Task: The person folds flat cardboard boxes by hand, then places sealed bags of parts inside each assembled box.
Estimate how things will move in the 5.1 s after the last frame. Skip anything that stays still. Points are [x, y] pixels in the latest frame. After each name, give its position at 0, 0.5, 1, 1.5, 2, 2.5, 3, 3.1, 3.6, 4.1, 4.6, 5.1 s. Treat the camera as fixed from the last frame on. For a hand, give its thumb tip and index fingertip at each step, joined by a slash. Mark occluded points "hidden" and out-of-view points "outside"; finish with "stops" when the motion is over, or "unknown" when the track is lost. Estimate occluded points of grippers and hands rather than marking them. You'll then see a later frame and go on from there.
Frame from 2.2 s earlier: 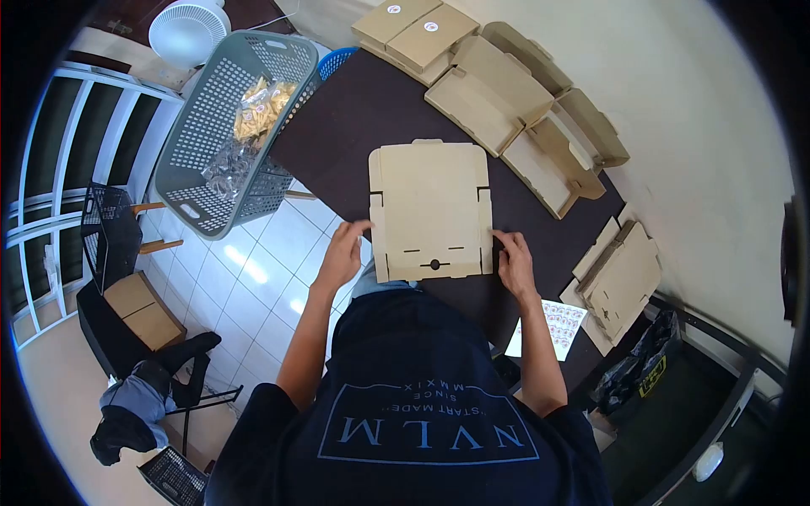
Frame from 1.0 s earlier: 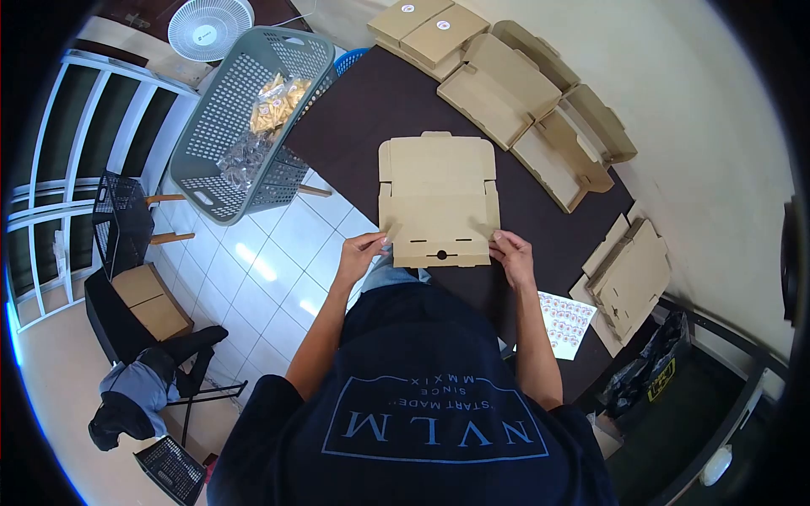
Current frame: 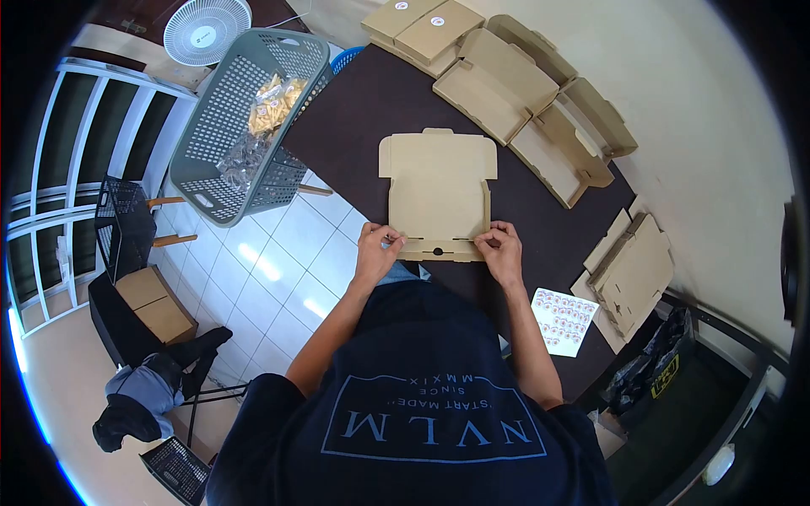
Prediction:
brown cardboard mailer box: [438, 196] [441, 194] [445, 187] [445, 186] [444, 185] [443, 187] [444, 188] [443, 189] [447, 205] [526, 184] [539, 183] [536, 182]
left hand: [402, 238]/[397, 234] [412, 253]/[404, 239] [411, 226]/[401, 221] [416, 237]/[410, 231] [416, 240]/[409, 231] [401, 181]/[397, 184] [403, 181]/[391, 170] [401, 177]/[390, 171] [397, 188]/[394, 188] [493, 150]/[489, 146] [506, 150]/[504, 142] [438, 155]/[439, 149]
right hand: [478, 239]/[480, 236] [483, 238]/[485, 235] [476, 240]/[483, 227] [475, 245]/[474, 234] [468, 245]/[471, 231] [493, 187]/[495, 197] [485, 187]/[493, 182] [488, 183]/[493, 184] [498, 203]/[504, 205] [559, 206]/[560, 211] [567, 215]/[569, 219] [567, 222]/[576, 227]

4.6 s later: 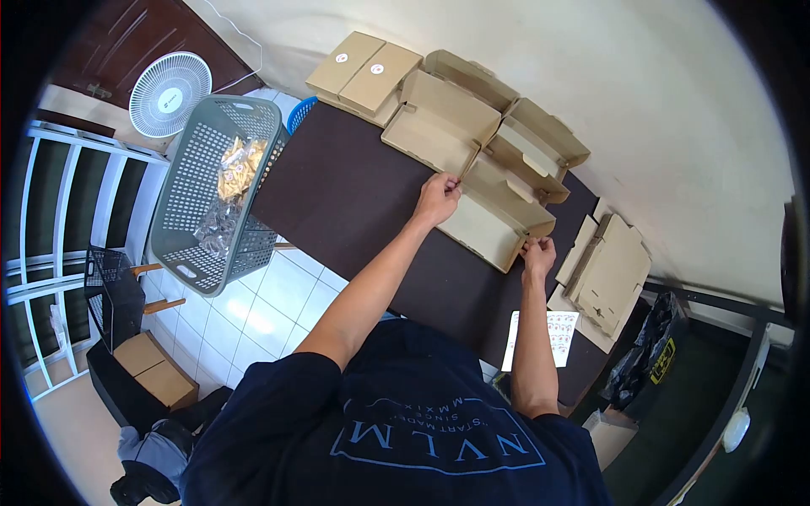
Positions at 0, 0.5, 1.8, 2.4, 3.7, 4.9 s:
clear zip bag of dark parts: hidden hidden [236, 241] [225, 218] [432, 264] [443, 262]
left hand: [459, 188]/[456, 180] [394, 207]/[394, 200] [244, 241]/[240, 256] [215, 216]/[218, 215] [427, 237]/[435, 243] [431, 230]/[438, 239]
right hand: [530, 236]/[533, 239] [530, 243]/[541, 245] [346, 258]/[351, 260] [281, 230]/[283, 232] [452, 254]/[449, 252] [442, 272]/[441, 259]

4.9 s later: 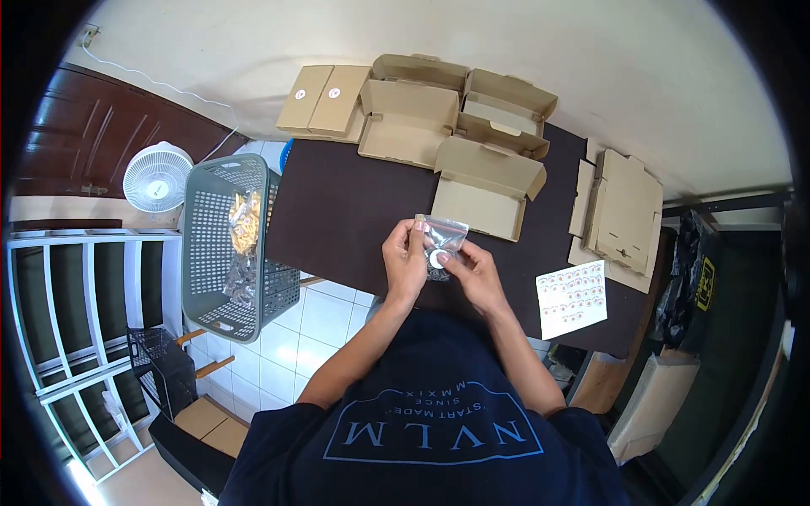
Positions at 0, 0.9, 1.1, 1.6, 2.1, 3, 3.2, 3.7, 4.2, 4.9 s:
clear zip bag of dark parts: [439, 247] [414, 232] [415, 238] [423, 260] [430, 271] [445, 222] [487, 207] [489, 218] stops
left hand: [418, 220]/[428, 227] [391, 214]/[400, 218] [393, 215]/[402, 219] [420, 231]/[425, 237] [431, 240]/[434, 250] [413, 218]/[416, 211] [364, 225]/[365, 215] [291, 278]/[297, 273] [213, 291]/[215, 288] [268, 271]/[260, 277]
right hand: [439, 256]/[436, 245] [408, 238]/[421, 234] [410, 246]/[426, 239] [441, 257]/[441, 252] [438, 249]/[445, 260] [456, 228]/[454, 218] [495, 209]/[498, 199] [502, 210]/[499, 194] [498, 218]/[502, 209] [454, 248]/[458, 246]

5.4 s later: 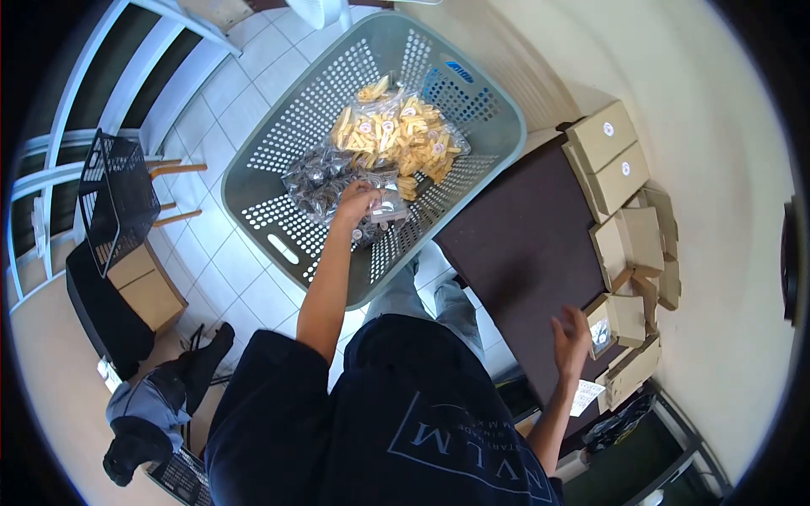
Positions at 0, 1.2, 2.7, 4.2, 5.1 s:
clear zip bag of dark parts: [383, 200] [592, 374] [572, 379] [593, 314] [594, 313]
left hand: [383, 191]/[374, 186] [609, 357]/[606, 362] [592, 363]/[581, 367] [506, 335]/[501, 323] [408, 308]/[405, 295]
right hand: [555, 321]/[566, 306] [609, 371]/[603, 368] [589, 380]/[584, 381] [599, 319]/[604, 313] [593, 317]/[600, 312]

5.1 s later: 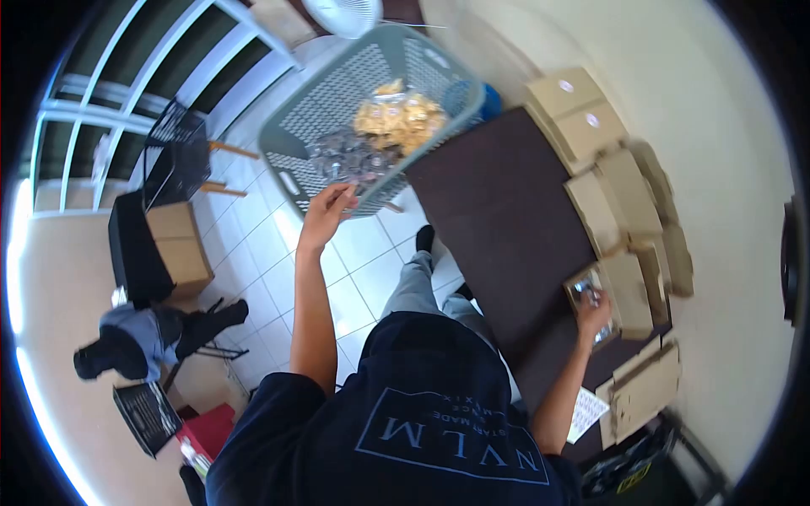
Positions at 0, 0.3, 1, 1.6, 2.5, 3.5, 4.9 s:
clear zip bag of dark parts: hidden hidden [347, 182] [345, 155] [487, 197] [571, 325] [590, 331]
left hand: [349, 191]/[353, 190] [318, 157]/[321, 160] [346, 178]/[342, 185] [344, 149]/[346, 146] [487, 182]/[489, 184] [571, 283]/[568, 288] [591, 291]/[588, 299]
right hand: [584, 293]/[594, 289] [584, 294]/[592, 295] [592, 304]/[598, 310] [523, 198]/[533, 194] [500, 202]/[498, 199] [561, 328]/[578, 312] [597, 333]/[593, 335]

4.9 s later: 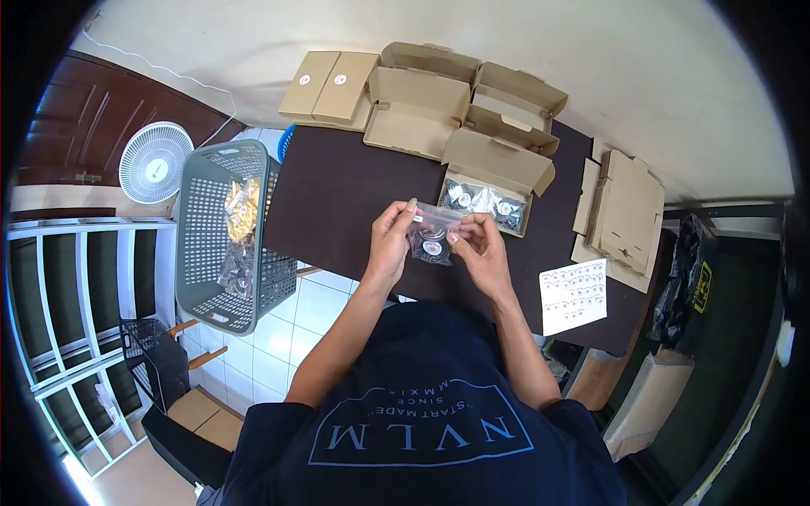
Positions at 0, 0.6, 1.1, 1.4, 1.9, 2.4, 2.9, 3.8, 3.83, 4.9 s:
clear zip bag of dark parts: [434, 235] [435, 242] [496, 198] [491, 196] [484, 193] [477, 193] [486, 191] [494, 203] stops
clear zip bag of dark parts: hidden hidden hidden hidden hidden hidden hidden [272, 255] [270, 254] [222, 219]
left hand: [412, 203]/[421, 211] [423, 211]/[431, 213] [379, 217]/[380, 209] [352, 233]/[355, 229] [334, 244]/[339, 240] [289, 256]/[296, 252] [203, 275]/[207, 273] [285, 270]/[282, 253] [283, 267]/[283, 250] [254, 213]/[259, 210]
right hand: [454, 228]/[456, 233] [451, 238]/[451, 232] [508, 192]/[508, 186] [497, 189]/[498, 182] [482, 196]/[488, 180] [478, 209]/[484, 179] [479, 202]/[485, 179] [430, 249]/[439, 243] [428, 249]/[437, 244] [261, 213]/[268, 196]

